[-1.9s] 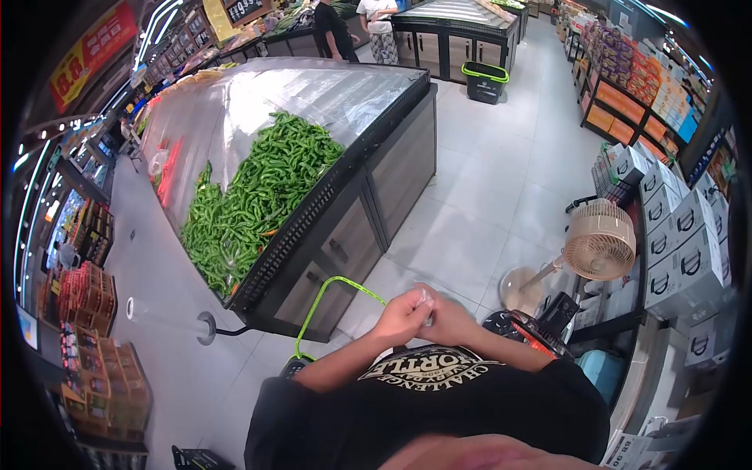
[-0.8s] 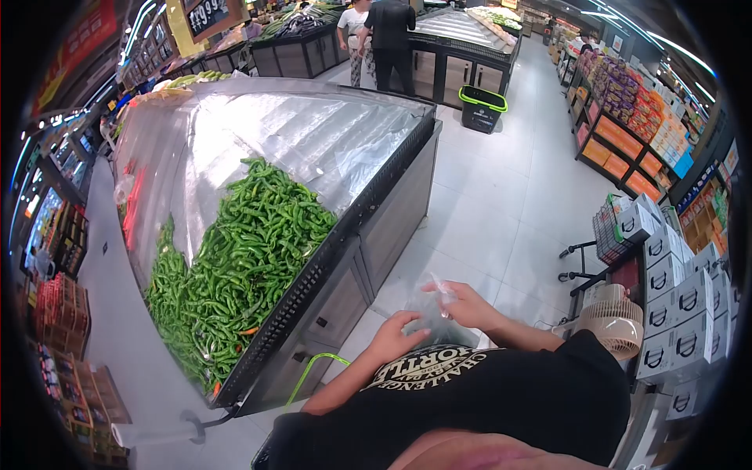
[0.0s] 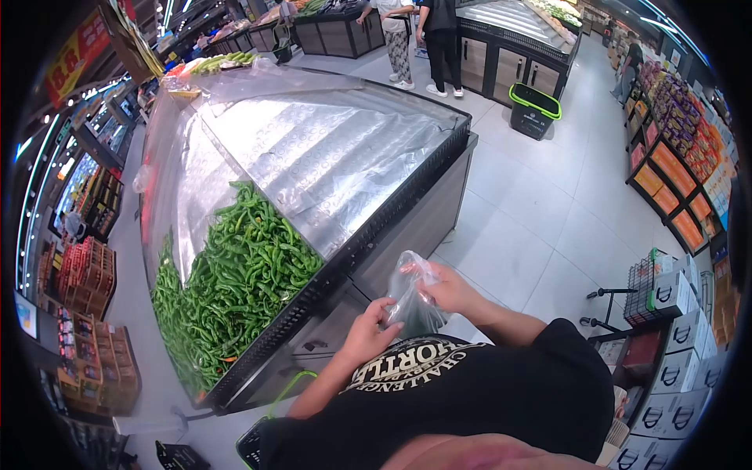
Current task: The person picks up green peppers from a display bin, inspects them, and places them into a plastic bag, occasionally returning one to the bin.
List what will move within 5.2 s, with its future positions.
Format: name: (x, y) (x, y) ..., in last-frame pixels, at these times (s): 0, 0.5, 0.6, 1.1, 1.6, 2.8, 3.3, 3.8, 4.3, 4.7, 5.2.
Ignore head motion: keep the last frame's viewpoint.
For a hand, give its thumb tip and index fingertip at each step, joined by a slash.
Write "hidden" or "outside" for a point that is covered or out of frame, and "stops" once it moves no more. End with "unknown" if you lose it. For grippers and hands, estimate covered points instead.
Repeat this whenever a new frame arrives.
clear plastic bag of green peppers: (414, 298) (358, 236) (346, 225) (329, 183) (339, 181) (359, 195) (335, 184) (351, 191) (349, 203) stops
left hand: (401, 325)/(391, 307) (337, 274)/(331, 268) (324, 260)/(320, 254) (307, 193)/(304, 189) (323, 187)/(320, 185) (351, 210)/(351, 201) (355, 202)/(354, 199) (347, 203)/(347, 199) (331, 193)/(328, 187) (320, 187)/(321, 182) (300, 187)/(302, 181)
right hand: (419, 285)/(403, 272) (360, 209)/(346, 189) (346, 192)/(334, 174) (328, 139)/(314, 130) (338, 146)/(327, 140) (358, 164)/(350, 153) (325, 178)/(317, 164) (343, 186)/(341, 179) (348, 185)/(349, 175) (336, 184)/(333, 181) (333, 183)/(330, 184)

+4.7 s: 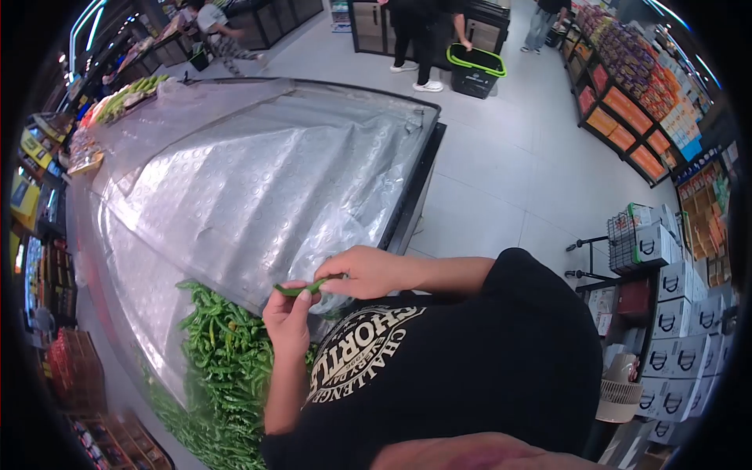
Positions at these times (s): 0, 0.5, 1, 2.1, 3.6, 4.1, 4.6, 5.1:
green pepper: (301, 289) (304, 281) (302, 277) (283, 300) hidden hidden hidden hidden
curved green pepper: hidden hidden hidden hidden (329, 278) (328, 233) (312, 255) (452, 236)
left hand: (305, 292)/(302, 284) (278, 301)/(275, 286) (287, 304)/(280, 294) (273, 318)/(272, 316) (236, 339)/(228, 340) (278, 315)/(270, 311) (320, 266)/(330, 263) (449, 251)/(457, 256)
right hand: (329, 289)/(320, 279) (323, 288)/(316, 284) (325, 277)/(315, 265) (312, 290)/(300, 279) (342, 279)/(330, 273) (327, 237)/(312, 224) (317, 257)/(304, 244) (263, 386)/(280, 386)

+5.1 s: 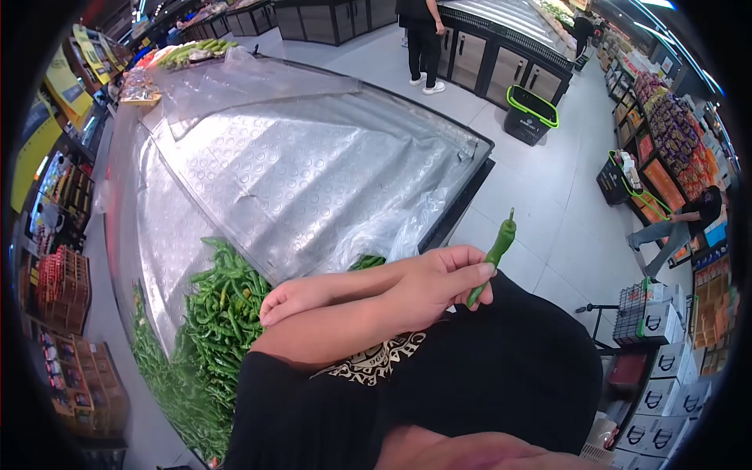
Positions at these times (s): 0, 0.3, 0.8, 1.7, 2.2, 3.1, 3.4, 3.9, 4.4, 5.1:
curved green pepper: (495, 255) (460, 237) (460, 241) (417, 237) (316, 273) (309, 261) (308, 260) (310, 270) (296, 282) hidden
left hand: (489, 267)/(494, 274) (461, 248)/(462, 257) (455, 249)/(459, 258) (412, 252)/(413, 254) (315, 291)/(312, 289) (299, 289)/(289, 279) (298, 290)/(288, 278) (301, 295)/(287, 281) (303, 295)/(302, 287) (250, 309)/(239, 311)
right hand: (279, 351)/(292, 357) (308, 346)/(320, 348) (295, 344)/(308, 345) (291, 313)/(301, 317) (338, 264)/(325, 249) (340, 255)/(336, 249) (342, 253)/(338, 250) (343, 257)/(341, 254) (332, 291)/(331, 289) (357, 263)/(358, 263)

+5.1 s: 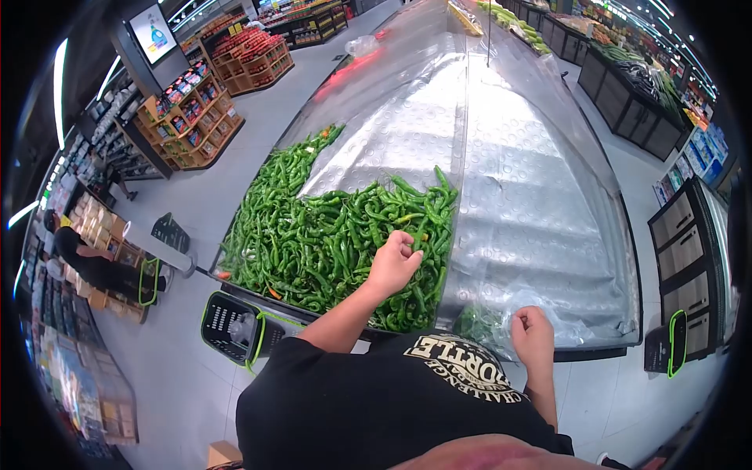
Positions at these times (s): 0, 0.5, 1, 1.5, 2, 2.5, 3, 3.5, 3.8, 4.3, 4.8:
long green pepper: hidden hidden hidden hidden (533, 317) (519, 315) (518, 316) (518, 310) (517, 309) stops
left hand: (419, 252)/(408, 242) (422, 257)/(417, 244) (459, 285)/(460, 274) (464, 289)/(468, 284) (504, 318)/(509, 315) (497, 318)/(497, 314) (496, 318)/(497, 311) (494, 307)/(498, 301) (494, 306)/(498, 299) (491, 301)/(496, 293) (488, 300)/(494, 291)
right hand: (518, 318)/(517, 317) (500, 329)/(502, 319) (506, 325)/(508, 318) (534, 321)/(533, 315) (561, 318)/(550, 305) (548, 318)/(541, 308) (547, 318)/(542, 311) (546, 319)/(542, 313) stops

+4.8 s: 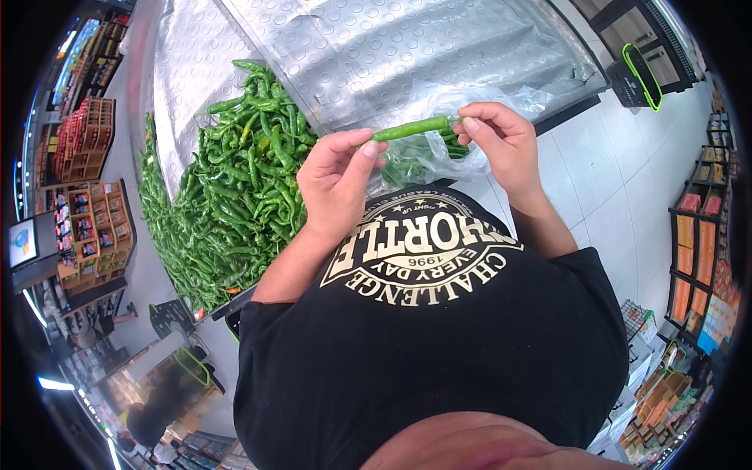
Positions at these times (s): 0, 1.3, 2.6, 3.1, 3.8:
long green pepper: (412, 128) (413, 149) (247, 128) hidden hidden
left hand: (370, 150)/(369, 134) (395, 178)/(396, 168) (257, 137)/(242, 133) (282, 132)/(274, 123) (388, 149)/(388, 130)
right hand: (468, 124)/(459, 113) (461, 118)/(452, 115) (430, 158)/(430, 143) (448, 156)/(446, 150) (501, 98)/(495, 94)

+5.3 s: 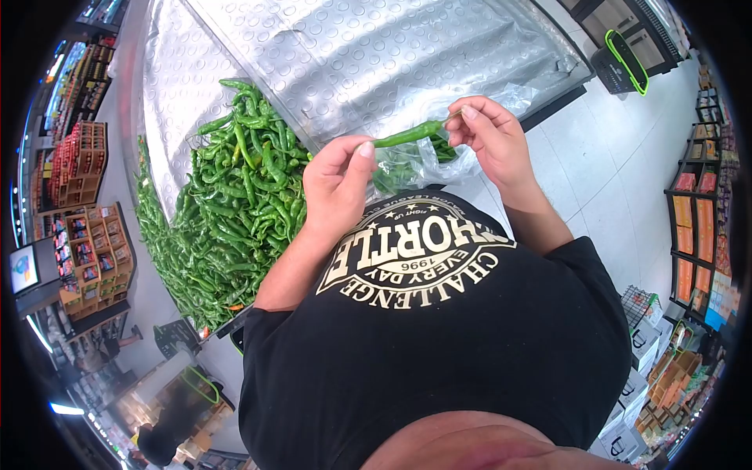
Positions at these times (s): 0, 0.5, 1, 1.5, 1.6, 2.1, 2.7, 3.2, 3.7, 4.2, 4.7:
green pepper: (409, 135) (407, 137) (409, 137) (403, 128) (402, 127) (405, 129) (400, 146) (241, 153) hidden hidden hidden
left hand: (367, 149)/(374, 143) (370, 150)/(377, 145) (370, 151)/(374, 143) (370, 151)/(370, 142) (368, 152)/(370, 142) (377, 156)/(372, 144) (393, 170)/(386, 149) (245, 149)/(239, 146) (253, 151)/(244, 146) (278, 148)/(272, 144) (349, 160)/(344, 151)
right hand: (468, 111)/(450, 110) (470, 111)/(456, 110) (467, 113)/(455, 111) (464, 118)/(453, 109) (464, 118)/(451, 110) (460, 117)/(451, 109) (444, 126)/(437, 117) (433, 153)/(426, 143) (418, 168)/(420, 151) (432, 155)/(430, 138) (467, 117)/(465, 71)

